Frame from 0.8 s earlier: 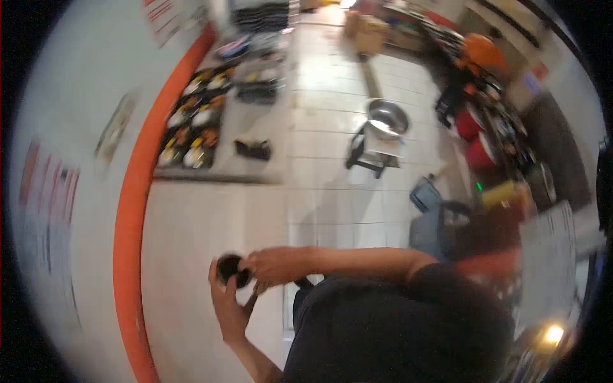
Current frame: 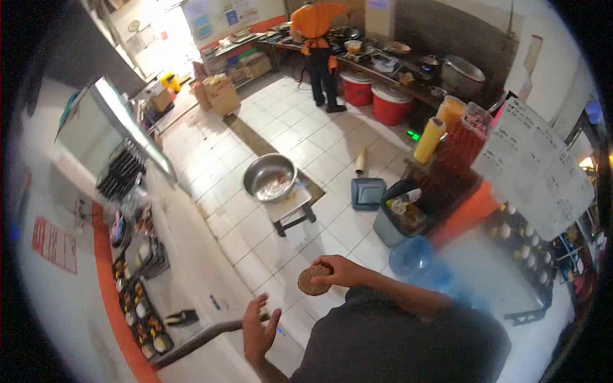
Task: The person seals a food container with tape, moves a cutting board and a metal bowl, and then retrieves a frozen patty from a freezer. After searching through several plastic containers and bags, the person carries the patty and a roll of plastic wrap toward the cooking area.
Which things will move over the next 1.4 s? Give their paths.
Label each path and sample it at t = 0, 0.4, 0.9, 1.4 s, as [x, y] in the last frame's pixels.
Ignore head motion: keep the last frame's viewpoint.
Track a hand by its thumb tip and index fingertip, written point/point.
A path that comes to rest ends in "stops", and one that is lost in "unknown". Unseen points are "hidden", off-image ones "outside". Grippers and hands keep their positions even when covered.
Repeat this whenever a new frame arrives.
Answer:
round brown frozen patty: [314, 280] [340, 178] [341, 93] [362, 64]
left hand: [280, 308]/[264, 294] [336, 177]/[332, 173] [334, 87]/[336, 90] [351, 56]/[353, 60]
right hand: [313, 279]/[313, 267] [344, 172]/[341, 173] [347, 91]/[346, 93] [366, 63]/[367, 64]

